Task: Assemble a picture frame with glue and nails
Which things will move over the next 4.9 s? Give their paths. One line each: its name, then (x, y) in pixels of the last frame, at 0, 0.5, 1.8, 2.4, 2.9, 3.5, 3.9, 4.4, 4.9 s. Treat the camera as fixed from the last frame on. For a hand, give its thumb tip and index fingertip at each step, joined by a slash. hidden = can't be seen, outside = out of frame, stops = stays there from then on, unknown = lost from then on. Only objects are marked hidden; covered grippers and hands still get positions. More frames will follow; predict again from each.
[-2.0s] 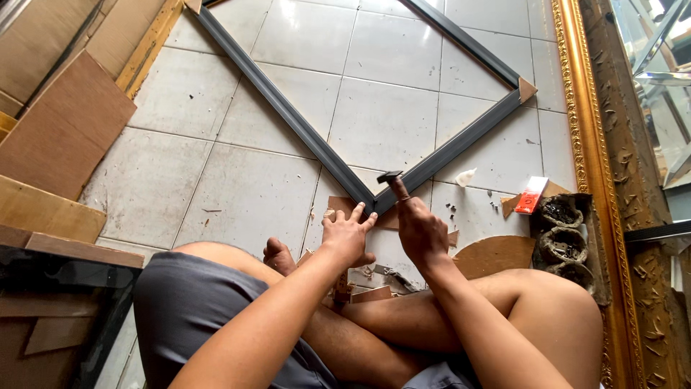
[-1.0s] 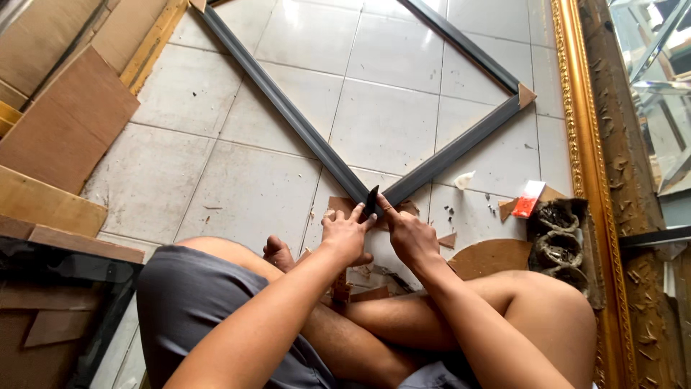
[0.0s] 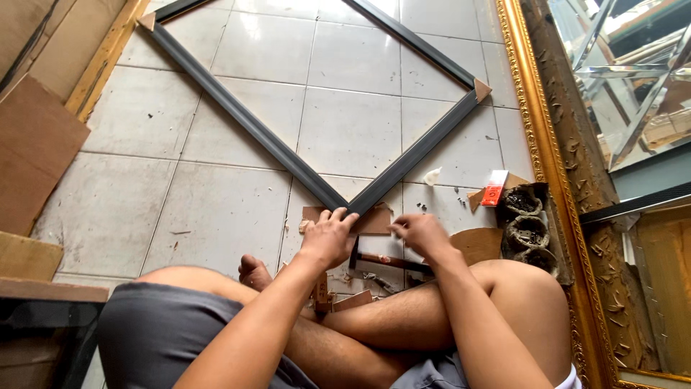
small hammer with wooden handle: (383, 260) (383, 260) (383, 260) (383, 260) (383, 260) (383, 260) (366, 264) (368, 191) (354, 210)
left hand: (348, 241)/(357, 218) (340, 249)/(339, 216) (352, 249)/(343, 214) (351, 261)/(346, 219) (350, 261)/(346, 219) (350, 262)/(346, 218) (348, 256)/(348, 221) stops
right hand: (391, 230)/(391, 231) (415, 213)/(418, 210) (361, 204)/(354, 195) (350, 209)/(348, 202) (351, 207)/(348, 203) (352, 208)/(350, 202) (370, 279)/(369, 264) (373, 210)/(372, 183) (365, 220)/(354, 200)

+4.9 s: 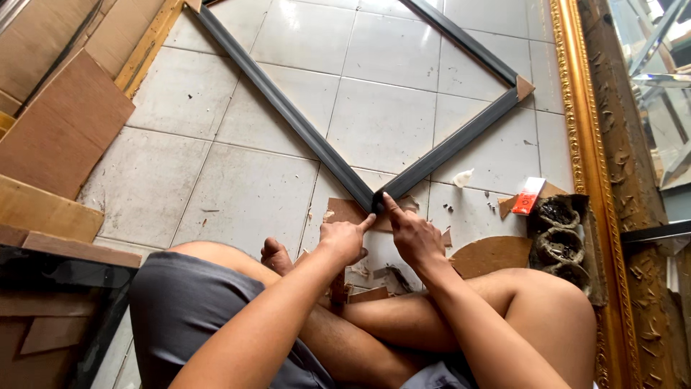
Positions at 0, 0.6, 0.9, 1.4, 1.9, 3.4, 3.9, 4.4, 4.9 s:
small hammer with wooden handle: (383, 205) (396, 184) (405, 187) (402, 253) stops
left hand: (366, 250)/(372, 216) (366, 254)/(371, 218) (371, 244)/(373, 219) (355, 234)/(370, 213) (353, 235)/(370, 213) (352, 237)/(371, 213) (380, 244)/(376, 212) (376, 248)/(374, 210) (375, 251)/(379, 213)
right hand: (393, 217)/(383, 195) (401, 200)/(401, 173) (411, 204)/(409, 181) (383, 208)/(381, 199) (375, 202)/(376, 199) (375, 193)/(379, 198) (436, 229)/(434, 218) (489, 205)/(492, 201) (414, 203)/(414, 197)

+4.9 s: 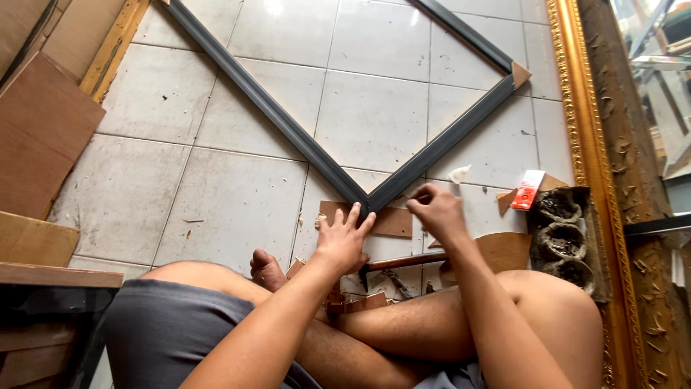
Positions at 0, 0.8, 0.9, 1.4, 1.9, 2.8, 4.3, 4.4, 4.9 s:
small nail: (408, 198) (372, 200) stops
left hand: (368, 258)/(371, 217) (366, 239)/(362, 205) (364, 236)/(360, 205) (363, 242)/(360, 205) stops
right hand: (408, 206)/(407, 198) (378, 202)/(376, 194) (373, 207)/(373, 201) (371, 207)/(369, 201) (371, 207)/(370, 201) (370, 211)/(369, 204) (374, 209)/(372, 182) (374, 209)/(371, 181) (375, 209)/(373, 176)

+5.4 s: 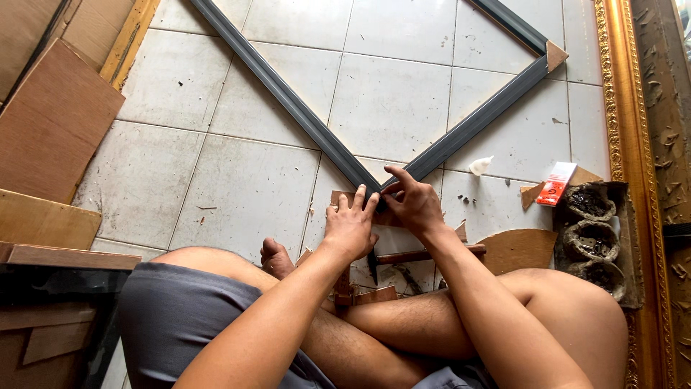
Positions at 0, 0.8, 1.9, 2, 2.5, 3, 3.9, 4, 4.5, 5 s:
small hammer with wooden handle: (406, 257) (406, 257) (397, 198) (394, 199) (402, 183) (416, 178) (412, 186) (411, 186) (409, 190) (408, 192)
left hand: (376, 238)/(374, 197) (377, 238)/(371, 197) (367, 240)/(379, 209) (367, 242)/(378, 210) (365, 244)/(378, 210) (375, 205)/(379, 194) (384, 203)/(383, 200) (382, 202)/(382, 198) (381, 197)/(382, 194) (375, 199)/(384, 188)
right hand: (387, 200)/(386, 170) (383, 246)/(387, 233) (400, 213)/(396, 187) (397, 213)/(392, 187) (402, 201)/(402, 176) (419, 196)/(420, 175) (414, 197)/(413, 184) (414, 199)/(412, 185) stops

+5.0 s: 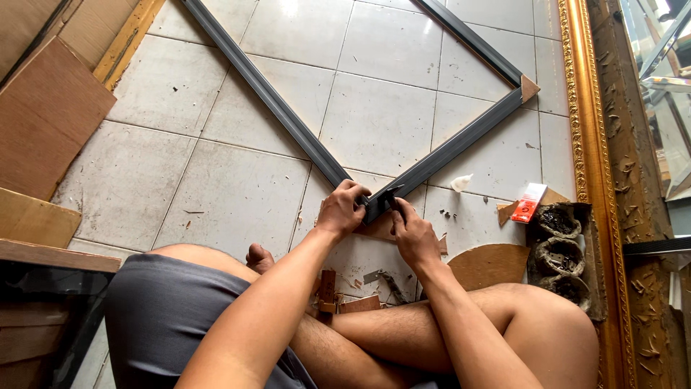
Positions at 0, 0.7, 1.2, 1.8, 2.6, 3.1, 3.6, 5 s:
left hand: (361, 208)/(370, 197) (363, 208)/(367, 206) (364, 210)/(364, 209) (362, 209)/(362, 207) (365, 209)/(371, 201) (364, 209)/(364, 207) stops

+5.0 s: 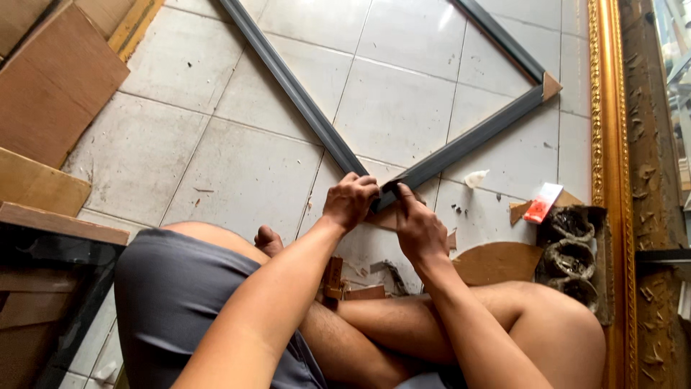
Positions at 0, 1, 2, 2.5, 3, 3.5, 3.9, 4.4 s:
small hammer with wooden handle: (396, 191) (389, 197) (389, 188) (389, 189) (384, 200) (428, 256) stops
small nail: hidden hidden hidden hidden hidden hidden (461, 202) (441, 192)
left hand: (375, 195)/(376, 197) (367, 222)/(378, 211) (372, 227)/(373, 224) (370, 228)/(375, 227) (368, 230)/(375, 219) (396, 210)/(399, 200) (405, 232)/(416, 208) (377, 243)/(366, 196)
right hand: (399, 204)/(396, 182) (394, 206)/(393, 191) (392, 203)/(392, 180) (390, 204)/(389, 185) (386, 208)/(387, 196) (431, 244)/(422, 239) (464, 202)/(470, 197) (441, 196)/(443, 195)

